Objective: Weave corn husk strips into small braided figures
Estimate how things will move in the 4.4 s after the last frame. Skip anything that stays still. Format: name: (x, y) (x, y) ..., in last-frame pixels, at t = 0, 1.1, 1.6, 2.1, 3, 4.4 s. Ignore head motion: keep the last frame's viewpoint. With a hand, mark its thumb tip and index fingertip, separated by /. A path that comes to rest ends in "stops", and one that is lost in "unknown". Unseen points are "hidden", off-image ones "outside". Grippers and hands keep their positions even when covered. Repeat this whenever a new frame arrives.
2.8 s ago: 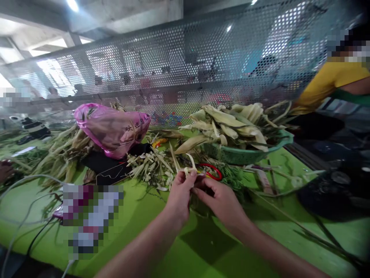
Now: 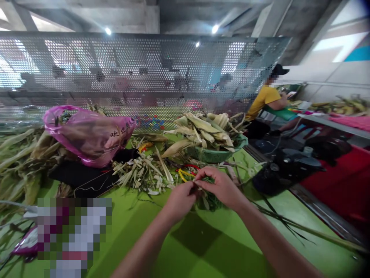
pale woven corn husk figure: (194, 184) (202, 184) (193, 178) (192, 177) (196, 183) (206, 185)
right hand: (197, 180)/(198, 180) (204, 178)/(205, 182) (206, 177)/(208, 179) (199, 184)/(202, 189) (203, 181)/(204, 186) (209, 175)/(209, 178)

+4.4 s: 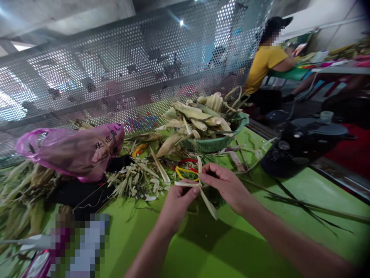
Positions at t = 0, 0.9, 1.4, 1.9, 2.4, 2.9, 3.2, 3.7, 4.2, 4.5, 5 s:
pale woven corn husk figure: (199, 185) (191, 180) (186, 177) (190, 180) (187, 181) (188, 180) (187, 182) (188, 182) (180, 178) stops
left hand: (199, 187)/(199, 187) (191, 180)/(190, 181) (186, 178)/(186, 178) (193, 181)/(190, 179) (187, 179)/(186, 182) (188, 179)/(187, 178) (187, 179)/(187, 182) (194, 183)/(191, 182) (186, 178)/(186, 181) (185, 179)/(185, 179) (188, 181)/(184, 175)
right hand: (200, 172)/(202, 175) (195, 181)/(197, 184) (194, 181)/(194, 177) (191, 185)/(195, 189) (192, 190)/(189, 194) (189, 185)/(191, 187) (192, 187)/(193, 192) (193, 179)/(198, 183) (195, 181)/(196, 184) (196, 179)/(196, 177) (191, 190)/(186, 176)

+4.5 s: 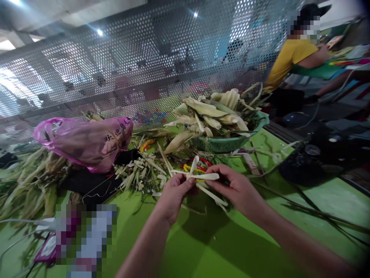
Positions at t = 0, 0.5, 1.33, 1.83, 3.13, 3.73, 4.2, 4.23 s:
pale woven corn husk figure: (191, 177) (190, 177) (194, 182) (200, 181) (191, 180) (202, 183) stops
left hand: (196, 178)/(195, 178) (199, 181)/(194, 174) (198, 194)/(201, 182) (199, 198)/(203, 183) (198, 186)/(198, 184) (206, 184)/(203, 192) stops
right hand: (208, 179)/(208, 177) (201, 191)/(196, 175) unknown

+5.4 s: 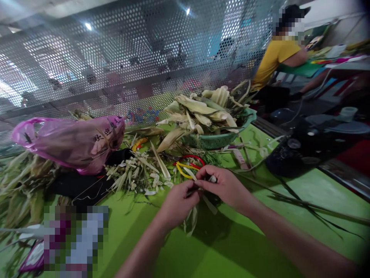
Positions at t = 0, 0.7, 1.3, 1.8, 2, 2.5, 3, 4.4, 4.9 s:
pale woven corn husk figure: (197, 185) (196, 182) (190, 179) (192, 181) (191, 181) (186, 174) (193, 176) hidden (184, 167)
left hand: (199, 193)/(202, 196) (199, 184)/(199, 187) (194, 178)/(192, 181) (191, 177)/(190, 181) (191, 178)/(190, 181) (186, 174)/(184, 173) (172, 167)/(175, 164) unknown
right hand: (196, 181)/(198, 182) (197, 174)/(199, 174) (194, 176)/(197, 181) (195, 179)/(199, 183) (195, 178)/(200, 183) (198, 176)/(199, 178) (194, 177)/(190, 175) unknown

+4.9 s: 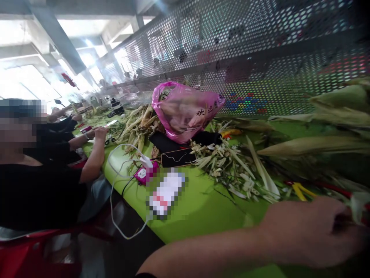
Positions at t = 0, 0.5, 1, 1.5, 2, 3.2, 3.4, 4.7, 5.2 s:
pale woven corn husk figure: (358, 208) (358, 231) outside outside outside outside outside outside outside
left hand: (365, 233)/(343, 243) (366, 235)/(348, 237) outside outside outside outside outside outside outside

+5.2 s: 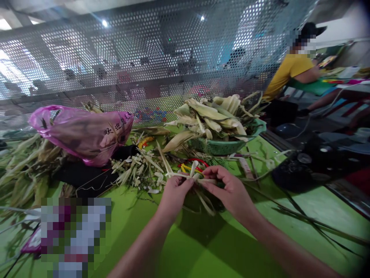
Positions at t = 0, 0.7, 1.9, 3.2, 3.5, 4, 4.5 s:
pale woven corn husk figure: (194, 178) (200, 185) (194, 183) (199, 186) stops
left hand: (197, 178)/(197, 182) (203, 190)/(202, 194) (196, 185)/(195, 190) (200, 182)/(200, 194) (197, 181)/(193, 191) (194, 190)/(198, 192) (195, 185)/(200, 190)
right hand: (202, 182)/(204, 177) (203, 180)/(205, 181) (203, 183)/(200, 181) (204, 182)/(203, 182) (200, 184)/(201, 187) (204, 181)/(206, 187) (203, 183)/(205, 189)

